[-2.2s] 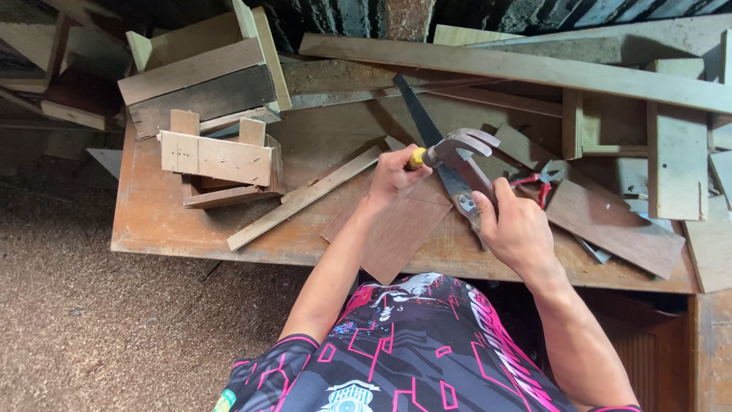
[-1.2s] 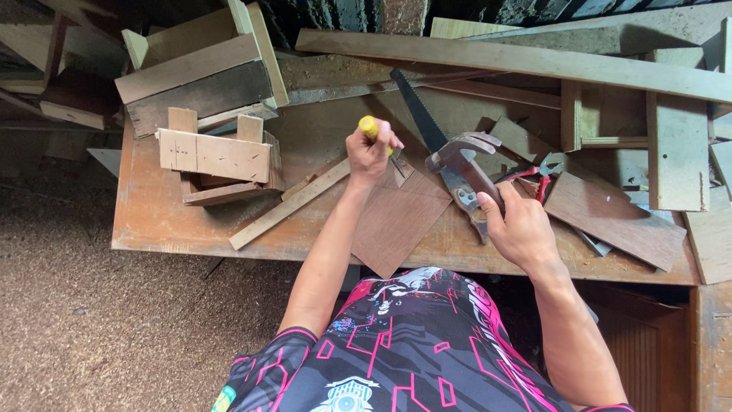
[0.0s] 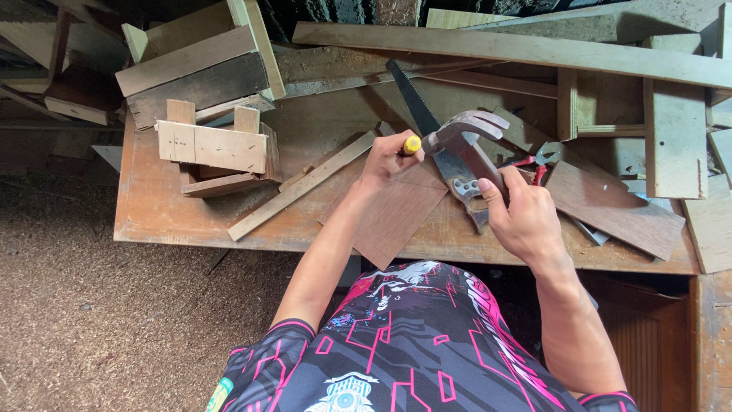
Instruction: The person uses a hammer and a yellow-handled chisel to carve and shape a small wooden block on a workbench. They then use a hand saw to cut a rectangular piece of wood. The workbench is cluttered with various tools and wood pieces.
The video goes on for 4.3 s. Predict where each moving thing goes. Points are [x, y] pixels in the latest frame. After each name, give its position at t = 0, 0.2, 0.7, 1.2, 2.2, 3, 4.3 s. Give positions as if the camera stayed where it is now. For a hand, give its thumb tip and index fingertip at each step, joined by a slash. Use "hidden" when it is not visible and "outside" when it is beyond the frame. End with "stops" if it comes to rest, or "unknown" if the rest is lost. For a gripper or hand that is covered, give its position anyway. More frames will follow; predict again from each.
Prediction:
claw hammer with wooden handle: [482, 164] [484, 165] [505, 168] [481, 174] [457, 179] [467, 167] [461, 176]
yellow-handled chisel: [409, 148] [410, 148] [410, 153] [406, 151] [380, 143] [396, 144] [405, 158]
left hand: [426, 152]/[416, 149] [426, 149]/[416, 150] [425, 157]/[416, 155] [423, 155]/[414, 151] [397, 137]/[392, 143] [413, 142]/[402, 146] [427, 163]/[417, 159]
right hand: [484, 181]/[496, 185] [483, 180]/[495, 181] [496, 188]/[506, 183] [475, 193]/[487, 187] [458, 195]/[472, 196] [469, 184]/[485, 185] [461, 192]/[475, 192]

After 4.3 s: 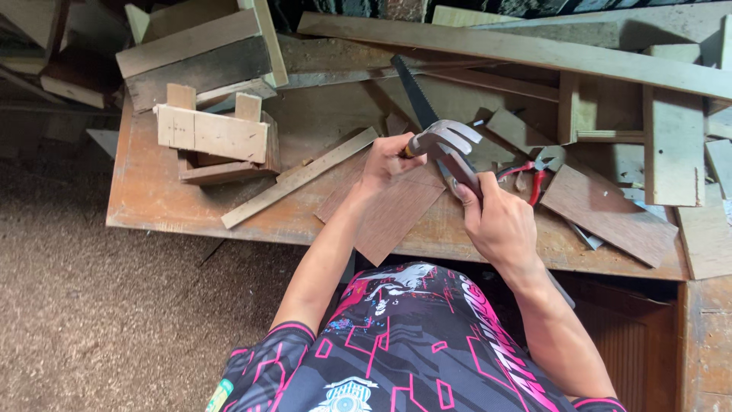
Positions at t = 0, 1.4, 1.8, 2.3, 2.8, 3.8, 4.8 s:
claw hammer with wooden handle: [462, 172] [490, 165] [458, 167] [465, 167] [467, 166] [474, 161] [469, 157]
yellow-handled chisel: [407, 152] [404, 148] [400, 144] [389, 139] [401, 146] stops
left hand: [429, 158]/[419, 154] [422, 149]/[410, 150] [415, 152]/[408, 146] [406, 133]/[399, 139] [418, 148]/[408, 148] [418, 147]/[404, 150] [422, 151]/[411, 150]
right hand: [462, 187]/[475, 188] [481, 185]/[492, 180] [454, 184]/[468, 184] [463, 184]/[476, 183] [463, 183]/[477, 182] [466, 177]/[478, 173] [466, 175]/[478, 175]

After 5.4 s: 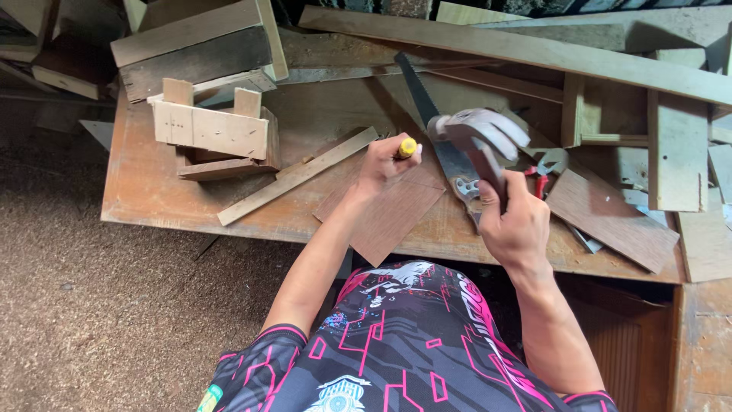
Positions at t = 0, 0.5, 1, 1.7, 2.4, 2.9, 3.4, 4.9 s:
claw hammer with wooden handle: [488, 166] [465, 182] [459, 187] [477, 176] [469, 173] [460, 187] [459, 185] [474, 180]
yellow-handled chisel: [406, 149] [408, 148] [404, 148] [364, 144] [389, 150] [403, 163] [404, 161] [385, 150]
left hand: [422, 152]/[409, 152] [422, 160]/[416, 149] [420, 160]/[412, 151] [365, 128]/[367, 136] [408, 148]/[394, 150] [423, 170]/[412, 155] [425, 168]/[411, 158] [398, 143]/[390, 149]
right hand: [484, 186]/[497, 183] [460, 195]/[473, 191] [456, 202]/[468, 195] [472, 193]/[483, 196] [461, 188]/[474, 192] [459, 202]/[468, 194] [457, 198]/[473, 197] [474, 195]/[490, 203]

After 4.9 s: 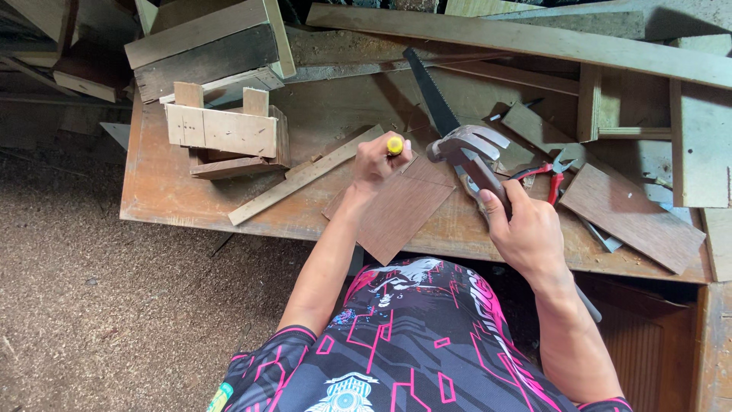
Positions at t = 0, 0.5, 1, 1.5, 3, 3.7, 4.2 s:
claw hammer with wooden handle: [484, 177] [494, 181] [503, 185] [487, 184] [470, 156] [480, 150] [498, 147]
yellow-handled chisel: [393, 148] [410, 151] [412, 151] [409, 152] [400, 136] [422, 130] [411, 120]
left hand: [406, 141]/[399, 146] [424, 151]/[412, 152] [426, 153]/[414, 149] [424, 157]/[415, 152] [413, 132]/[402, 137] [438, 136]/[425, 128] [425, 110]/[420, 95]
right hand: [484, 193]/[501, 201] [479, 190]/[492, 179] [486, 189]/[496, 178] [472, 191]/[484, 175] [469, 172]/[478, 177] [470, 161]/[483, 163] [495, 162]/[506, 172]

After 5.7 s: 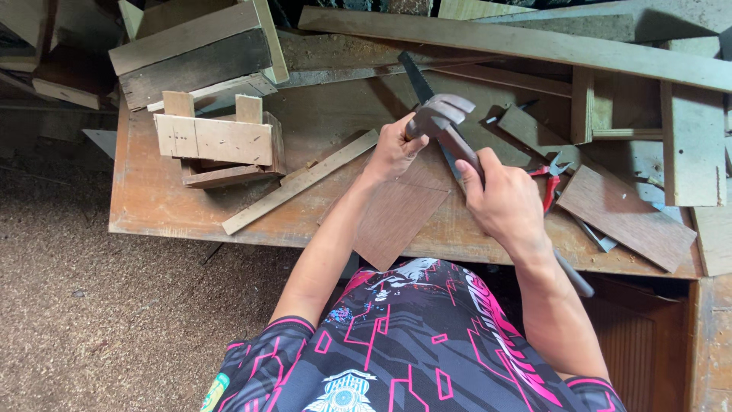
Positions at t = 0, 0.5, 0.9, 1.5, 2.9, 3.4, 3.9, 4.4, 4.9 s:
claw hammer with wooden handle: [461, 151] [460, 151] [495, 129] [457, 159] [479, 158] [484, 162] [478, 158] [476, 163] [492, 156]
yellow-handled chisel: [408, 133] [412, 135] [413, 135] [410, 139] [403, 140] [403, 136] [404, 142] [404, 149] [404, 149]
left hand: [431, 134]/[426, 133] [435, 141]/[428, 133] [433, 136]/[418, 144] [435, 144]/[428, 140] [425, 142]/[411, 150] [424, 132]/[409, 146] [421, 143]/[410, 150] [426, 148]/[409, 158] [422, 153]/[410, 154]
right hand: [462, 164]/[479, 170] [461, 168]/[481, 174] [487, 148]/[501, 159] [457, 174]/[476, 176] [482, 176]/[495, 186] [488, 178]/[502, 188] [480, 174]/[492, 181] [468, 176]/[481, 179] [482, 168]/[490, 167]

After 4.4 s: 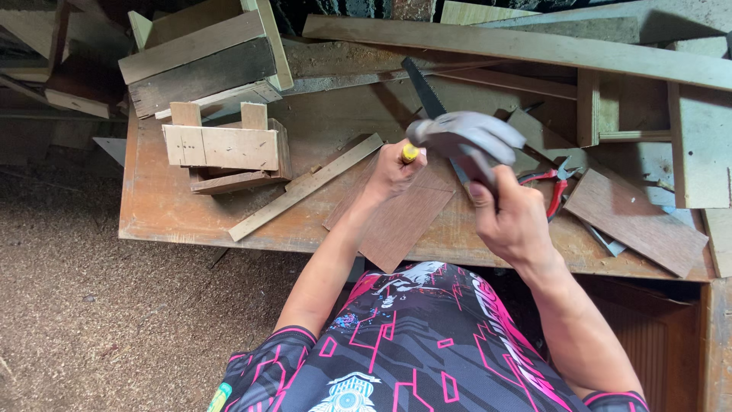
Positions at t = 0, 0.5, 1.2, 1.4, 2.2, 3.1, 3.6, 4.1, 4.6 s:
claw hammer with wooden handle: [480, 168] [493, 164] hidden [518, 149] [479, 147] [471, 172] [440, 172] stops
yellow-handled chisel: [408, 154] [408, 154] [411, 151] [412, 150] [393, 155] [355, 148] [355, 157] [330, 166] [290, 164]
reddish-brown plywood piece: [396, 213] [396, 213] [396, 213] [396, 213] [396, 213] [396, 213] [392, 211] [384, 213] [378, 188]
left hand: [431, 152]/[413, 162] [426, 158]/[415, 159] [432, 150]/[425, 142] [432, 146]/[417, 152] [412, 149]/[396, 163] [371, 140]/[368, 147] [371, 152]/[368, 156] [338, 165]/[336, 162] [285, 183]/[289, 148]
right hand: [473, 182]/[486, 184] [486, 173]/[495, 172] [465, 176]/[486, 178] [490, 164]/[507, 169] [457, 178]/[465, 179] [468, 185]/[483, 167] [406, 199]/[442, 163] [407, 195]/[423, 174] [429, 170]/[421, 159]

